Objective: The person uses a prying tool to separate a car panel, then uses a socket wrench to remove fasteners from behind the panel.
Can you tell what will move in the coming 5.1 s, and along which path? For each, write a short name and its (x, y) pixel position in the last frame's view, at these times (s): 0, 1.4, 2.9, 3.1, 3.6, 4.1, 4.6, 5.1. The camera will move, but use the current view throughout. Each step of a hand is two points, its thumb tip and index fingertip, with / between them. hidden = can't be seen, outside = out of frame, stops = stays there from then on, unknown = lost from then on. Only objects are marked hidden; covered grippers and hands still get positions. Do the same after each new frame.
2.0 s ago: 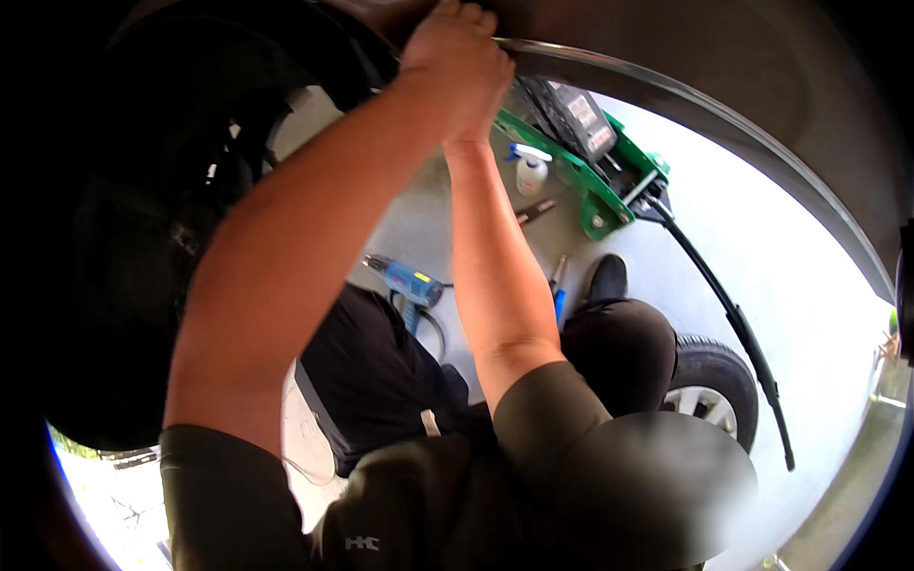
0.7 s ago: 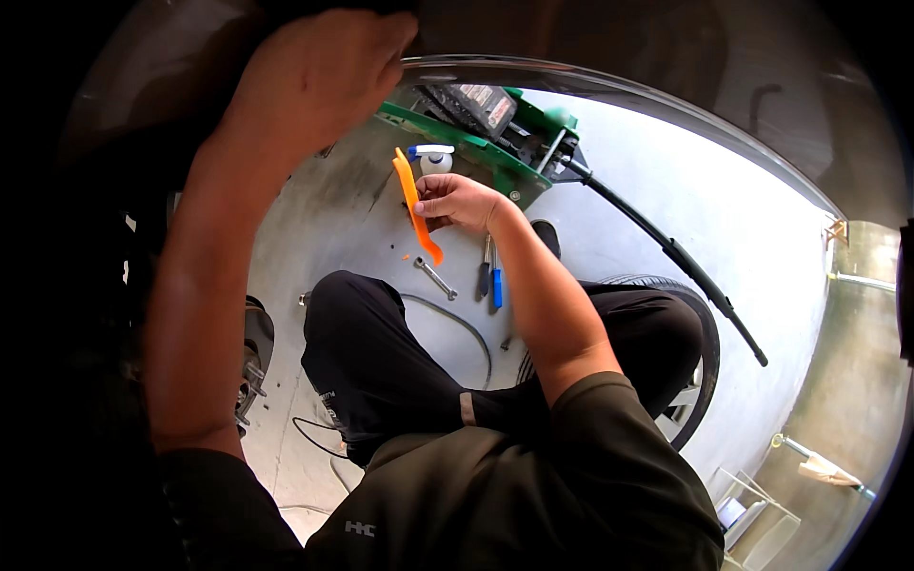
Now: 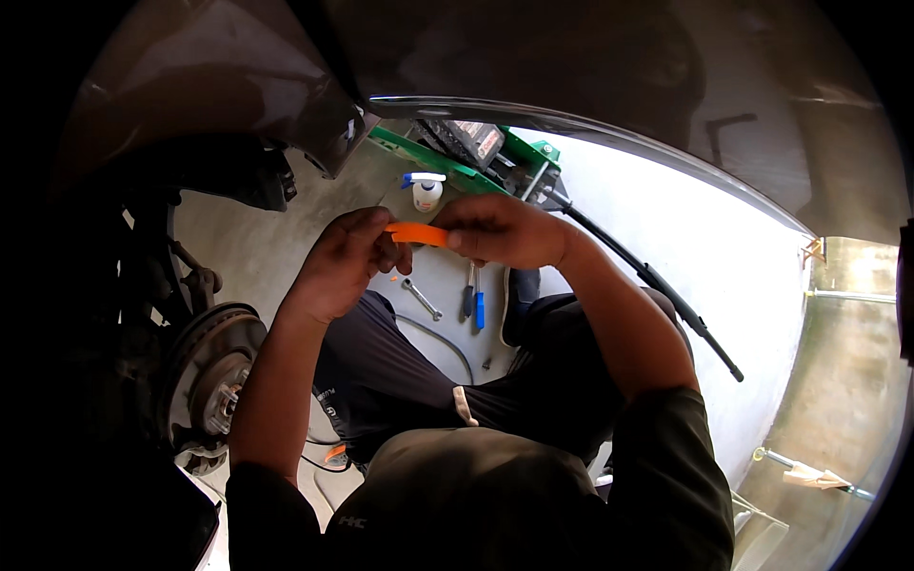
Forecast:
orange plastic pry tool: (416, 233) (328, 245) (379, 150) (388, 151) (379, 159) (387, 162) (385, 162) (397, 156)
brown car door: (614, 64) (614, 64) (614, 64) (614, 64) (614, 64) (602, 36) (563, 15) outside
left hand: (388, 213)/(400, 238) (313, 233)/(342, 257) (382, 158)/(409, 153) (399, 158)/(421, 156) (387, 155)/(408, 151) (388, 155)/(410, 163) (388, 157)/(410, 159) (400, 150)/(419, 152)
right hand: (447, 243)/(438, 243) (374, 278)/(384, 285) (419, 219)/(411, 181) (426, 229)/(419, 180) (451, 219)/(439, 195) (828, 144)/(837, 173) (800, 82)/(813, 110) outside

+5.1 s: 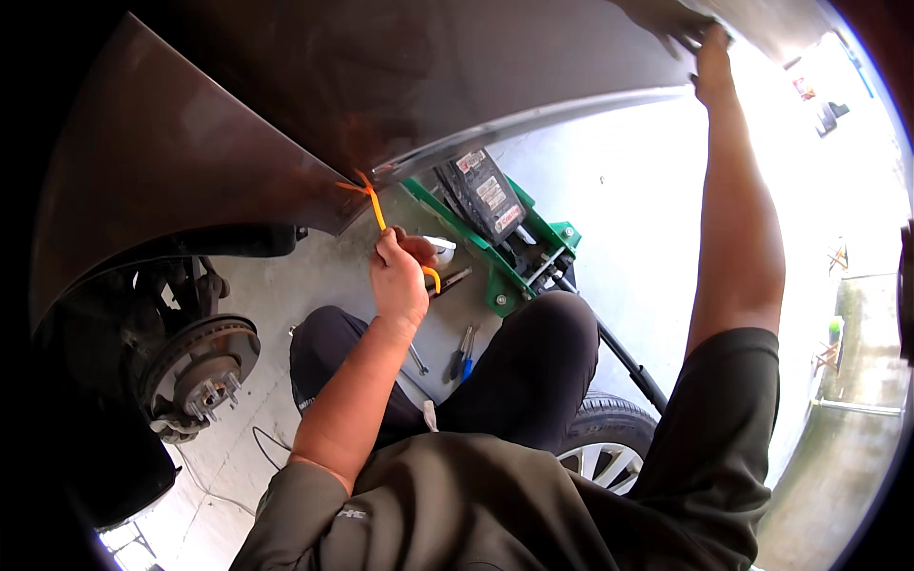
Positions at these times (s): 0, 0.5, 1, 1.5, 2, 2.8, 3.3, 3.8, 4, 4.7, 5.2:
orange plastic pry tool: (386, 233) (381, 234) (373, 228) (377, 220) (394, 250) (400, 246) (397, 244) (393, 242) (397, 248) (394, 251) (390, 244)
brown car door: (471, 57) (377, 136) stops
left hand: (388, 229)/(407, 232) (379, 227)/(402, 228) (378, 234)/(393, 228) (414, 237)/(427, 252) (369, 259)/(360, 261) (390, 318)/(379, 312) (338, 299)/(328, 286) (352, 283)/(342, 278) (376, 336)/(368, 333) (357, 284)/(341, 280) (378, 231)/(392, 237)
right hand: (693, 22)/(713, 23) (439, 144)/(447, 143) (357, 234)/(364, 202) (373, 228)/(373, 216) (368, 228)/(371, 218) (376, 226)/(379, 221) (380, 229)/(373, 216) (380, 232)/(376, 222) (380, 227)/(377, 218) (376, 231)/(373, 218) (390, 222)/(395, 200)

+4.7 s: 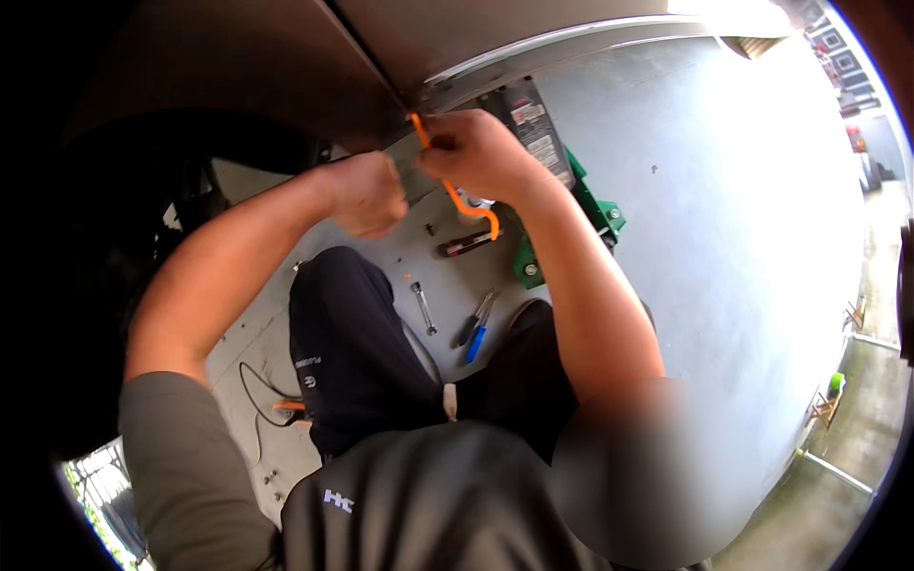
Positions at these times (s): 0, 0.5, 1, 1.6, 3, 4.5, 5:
orange plastic pry tool: (447, 186) (443, 177) (412, 180) (427, 175) (427, 175) (420, 347) (441, 348)
brown car door: (457, 23) (457, 23) (457, 23) (457, 23) hidden hidden outside
left hand: (392, 218)/(375, 210) (431, 160)/(446, 172) (413, 160)/(405, 160) (288, 326)/(295, 306) (106, 93)/(130, 121) (406, 331)/(402, 341) (416, 354)/(414, 369)
right hand: (430, 159)/(428, 145) (449, 151)/(459, 129) (496, 132)/(494, 134) (693, 168)/(676, 166) unknown

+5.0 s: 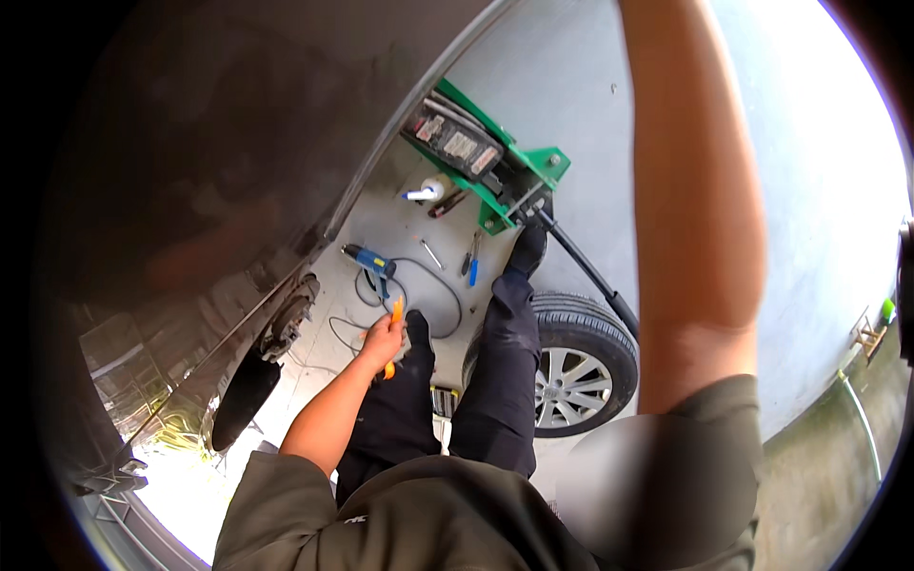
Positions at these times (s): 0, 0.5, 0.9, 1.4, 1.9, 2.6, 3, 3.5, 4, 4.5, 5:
orange plastic pry tool: (394, 331) (408, 307) (391, 290) (400, 296) (379, 277) (347, 249) (344, 250) (349, 244) (355, 237) (358, 231) (353, 241)
brown car door: (292, 150) (334, 173) stops
left hand: (400, 323)/(404, 328) (418, 291)/(425, 290) (395, 259)/(407, 262) (386, 273)/(394, 272) (319, 249)/(311, 238) (326, 238)/(322, 228) (327, 240)/(323, 230) (336, 248)/(323, 234) (332, 243)/(319, 229) (342, 239)/(333, 226) (312, 255)/(305, 242)

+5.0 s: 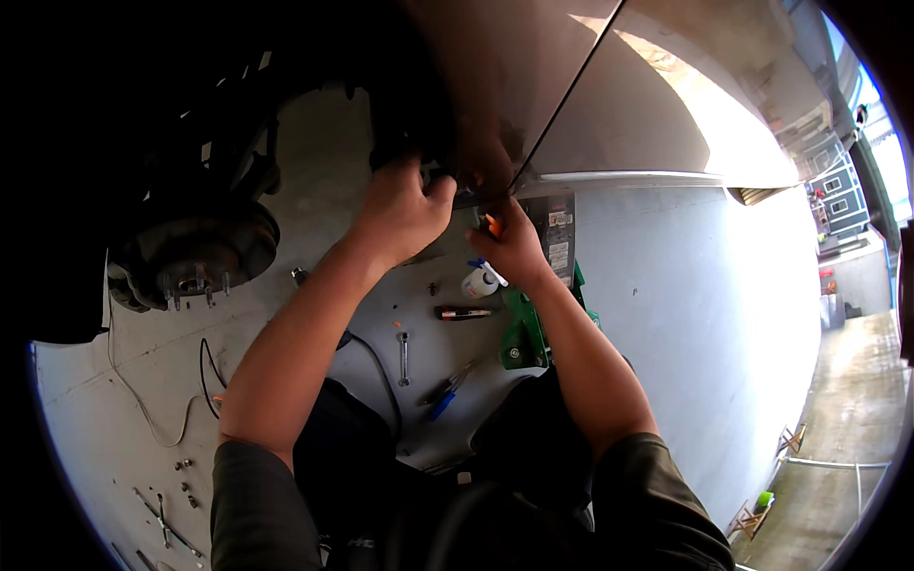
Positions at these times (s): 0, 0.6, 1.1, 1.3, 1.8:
orange plastic pry tool: (491, 224) (503, 253) (501, 257) (487, 221) (466, 214)
left hand: (435, 180)/(431, 160) (382, 151)/(392, 136) (448, 187)/(453, 148) (438, 195)/(439, 155) (425, 139)/(419, 104)
right hand: (472, 233)/(484, 203) (476, 227)/(479, 199) (474, 225)/(483, 185) (471, 225)/(483, 191) (454, 223)/(475, 203)

